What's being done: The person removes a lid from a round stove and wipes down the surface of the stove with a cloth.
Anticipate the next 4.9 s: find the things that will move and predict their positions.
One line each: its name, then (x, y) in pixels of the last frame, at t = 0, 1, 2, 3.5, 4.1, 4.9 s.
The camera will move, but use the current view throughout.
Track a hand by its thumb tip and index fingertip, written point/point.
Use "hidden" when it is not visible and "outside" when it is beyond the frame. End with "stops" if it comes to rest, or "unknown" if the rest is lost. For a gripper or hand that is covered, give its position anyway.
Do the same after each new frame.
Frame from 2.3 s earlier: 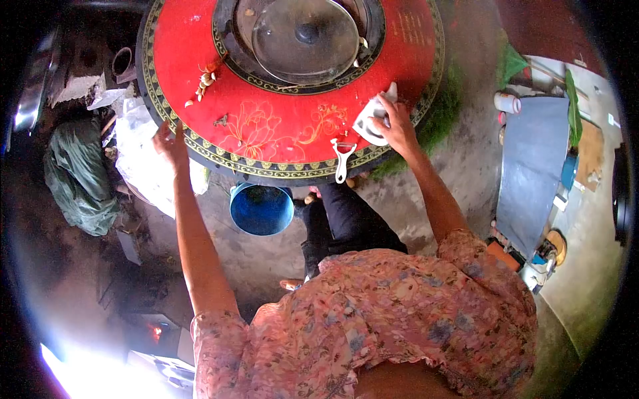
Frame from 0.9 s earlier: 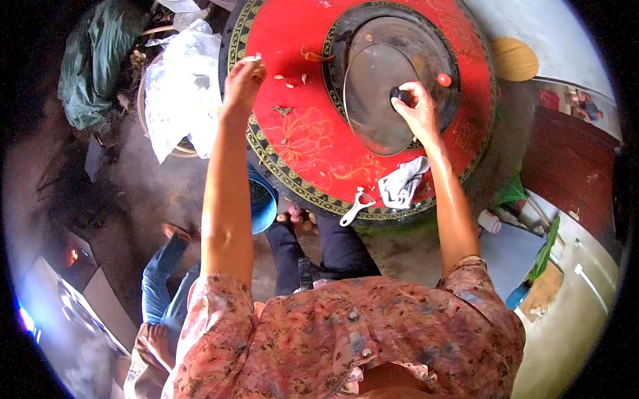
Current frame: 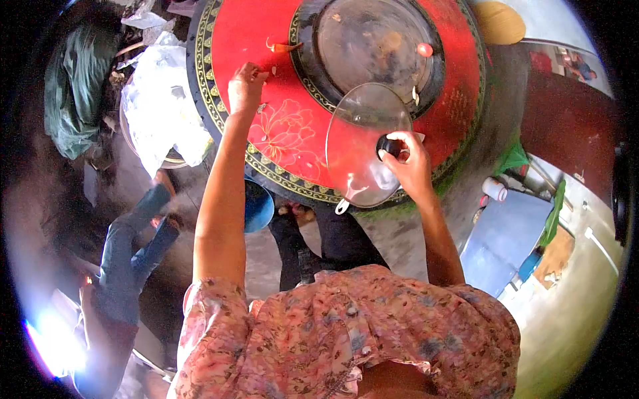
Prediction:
glass pot lid with black knob: (369, 146) (370, 157) (159, 108) (171, 108) stops
dried red chili: (284, 47) (271, 41) hidden hidden hidden hidden
left hand: (267, 74)/(258, 71) (273, 50)/(264, 45) (163, 164)/(168, 162) (165, 165)/(169, 160) (249, 201)/(251, 193) (276, 195)/(281, 190)
right hand: (383, 152)/(392, 138) (386, 168)/(394, 152) (152, 117)/(145, 109) (402, 114)/(409, 111) (360, 171)/(361, 172) (415, 52)/(424, 40)

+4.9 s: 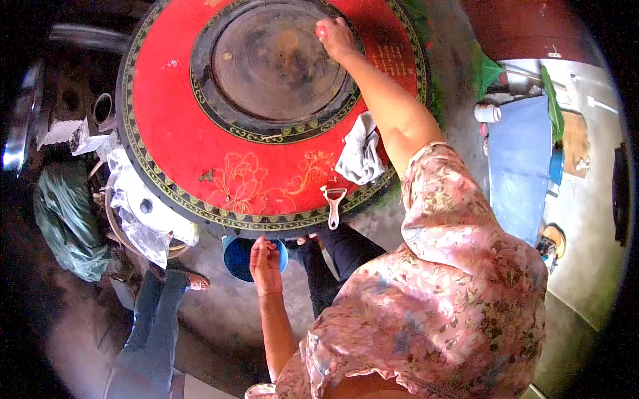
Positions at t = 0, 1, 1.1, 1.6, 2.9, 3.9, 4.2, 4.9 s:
white wiping cloth: (359, 152) (356, 153) (359, 156) (457, 198) hidden (494, 146) (422, 207) (380, 153)
small red tomato: (323, 32) (243, 277) hidden hidden hidden hidden hidden hidden
left hand: (259, 244)/(262, 237) (235, 275)/(239, 271) (235, 286)/(245, 284) (281, 241)/(287, 240) (328, 259)/(329, 255) (271, 320)/(273, 317) (273, 319)/(270, 317) (265, 320)/(267, 317)
right hand: (316, 38)/(317, 21) (345, 162)/(345, 141) (353, 163)/(351, 146) (479, 186)/(472, 191) unknown

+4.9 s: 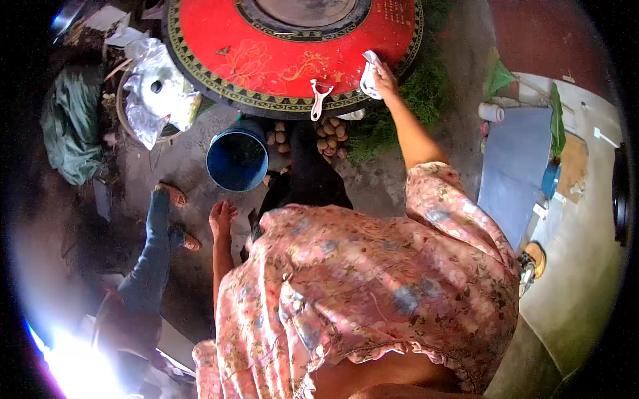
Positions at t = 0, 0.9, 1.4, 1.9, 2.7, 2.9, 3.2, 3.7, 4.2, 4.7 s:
white wiping cloth: (370, 76) (264, 61) (212, 13) outside (218, 71) (202, 16) outside (170, 16) (175, 59) (170, 52)
white vegetable peeler: (319, 100) (204, 123) (189, 164) (177, 137) (167, 85) (164, 89) (161, 95) (163, 95) (164, 111) (198, 177)
left hand: (226, 199)/(229, 200) (220, 125)/(221, 126) (199, 157)/(204, 162) (188, 128)/(193, 132) (188, 75)/(175, 80) (188, 96)/(175, 95) (172, 82)/(171, 91) (170, 80)/(171, 91) (170, 98)/(175, 100) (203, 164)/(206, 166)
right hand: (372, 69)/(376, 61) (268, 80)/(267, 65) (214, 28)/(212, 22) outside (223, 84)/(210, 79) (206, 30)/(196, 23) outside (175, 17)/(169, 19) (175, 58)/(169, 57) (180, 53)/(168, 57)

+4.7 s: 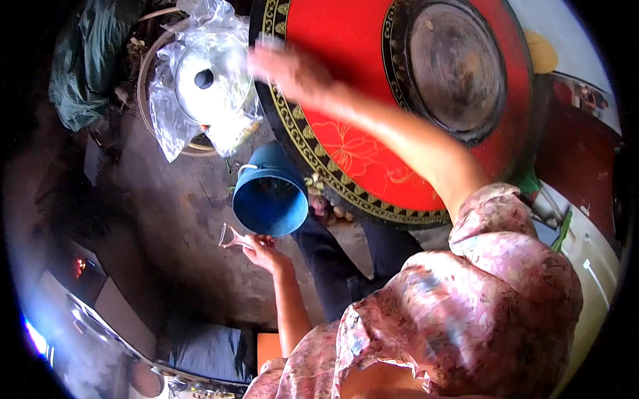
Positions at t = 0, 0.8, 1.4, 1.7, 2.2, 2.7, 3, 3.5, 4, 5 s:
white wiping cloth: (260, 58) (321, 159) (410, 112) (437, 169) (350, 187) (499, 189) (529, 103) (490, 190) (517, 28) outside
white vegetable peeler: (233, 237) (258, 201) (312, 61) (303, 64) (300, 50) (338, 41) (340, 43) (334, 46) (330, 52) (340, 57)
left hand: (249, 234)/(252, 237) (276, 213)/(275, 209) (318, 80)/(311, 76) (318, 81)/(312, 75) (298, 71)/(298, 63) (342, 52)/(328, 50) (350, 54)/(330, 51) (338, 55)/(323, 53) (336, 59)/(320, 50) (342, 54)/(330, 49)
right hand: (276, 68)/(253, 64) (342, 165)/(335, 160) (394, 135)/(401, 120) (427, 185)/(432, 181) (354, 209)/(357, 196) (500, 182)/(505, 193) (523, 100)/(530, 101) (488, 181)/(498, 184) (512, 32)/(519, 25) outside

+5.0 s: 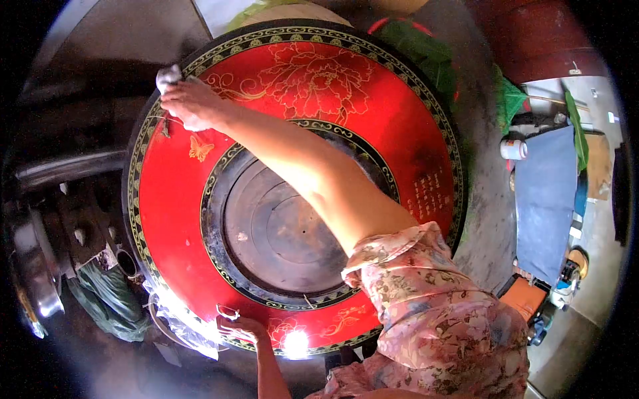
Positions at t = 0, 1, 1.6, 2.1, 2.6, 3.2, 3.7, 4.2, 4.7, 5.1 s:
white wiping cloth: (178, 92) (137, 252) (237, 82) (203, 109) (463, 185) (148, 247) (160, 279) (172, 303) (154, 191) (158, 198)
thin dry stem: (162, 119) (162, 119) (162, 119) (162, 119) (162, 119) (162, 119) (162, 119) (209, 314) stops
right hand: (185, 107)/(181, 103) (131, 252)/(126, 255) (215, 123)/(225, 92) (201, 139)/(192, 126) (455, 179)/(469, 171) (147, 255)/(145, 245) (166, 101)/(162, 87) (183, 305)/(181, 309) (144, 206)/(135, 195) (141, 207)/(137, 198)

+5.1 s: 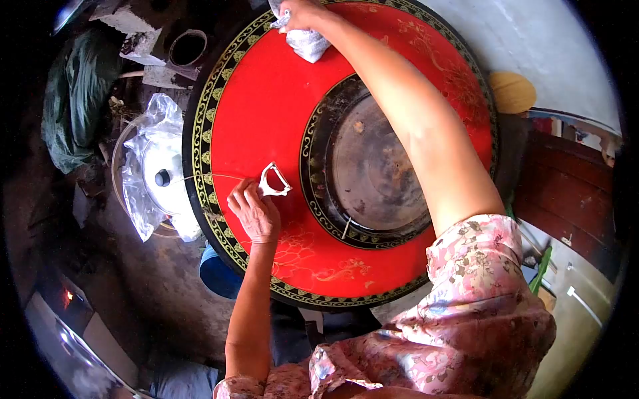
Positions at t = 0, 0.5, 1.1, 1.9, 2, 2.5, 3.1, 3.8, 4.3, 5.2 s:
white wiping cloth: (303, 35) (305, 32) (309, 77) (315, 77) (338, 52) (247, 83) (268, 137) (282, 285) (215, 180) (258, 270)
white vegetable peeler: (272, 182) (272, 182) (272, 181) (271, 182) (272, 182) (265, 186) (161, 303) (171, 319) (185, 341) (174, 345)
left hand: (260, 193)/(255, 183) (261, 193)/(256, 183) (261, 195)/(256, 183) (260, 197)/(255, 183) (261, 196)/(255, 183) (257, 196)/(251, 184) (173, 299)/(173, 289) (185, 318)/(185, 307) (196, 340)/(193, 330) (187, 347)/(187, 338)
right hand: (279, 23)/(282, 15) (276, 29)/(279, 11) (300, 83)/(298, 65) (307, 80)/(303, 65) (344, 45)/(342, 33) (232, 84)/(226, 66) (262, 129)/(251, 116) (288, 304)/(275, 296) (199, 207)/(205, 175) (231, 280)/(237, 273)

